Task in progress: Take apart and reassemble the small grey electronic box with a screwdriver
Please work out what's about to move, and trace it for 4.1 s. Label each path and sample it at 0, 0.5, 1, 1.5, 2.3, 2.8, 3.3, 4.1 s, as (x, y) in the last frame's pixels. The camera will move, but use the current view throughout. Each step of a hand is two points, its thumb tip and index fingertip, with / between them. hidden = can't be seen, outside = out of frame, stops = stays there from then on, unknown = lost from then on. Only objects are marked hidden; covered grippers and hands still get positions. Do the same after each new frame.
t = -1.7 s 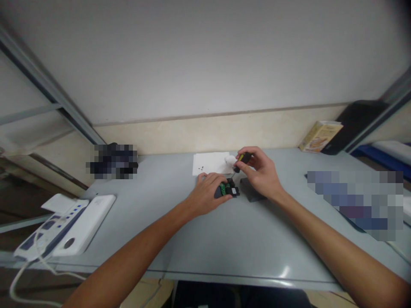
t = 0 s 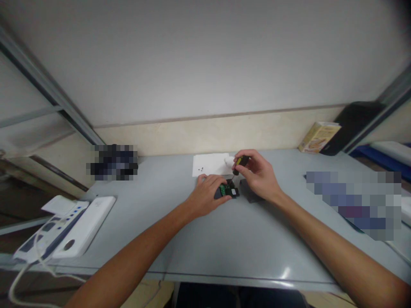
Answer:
right hand: (235, 166)/(236, 157) (236, 165)/(237, 158) (236, 165)/(237, 156) (237, 165)/(238, 155) (245, 155)/(239, 152) stops

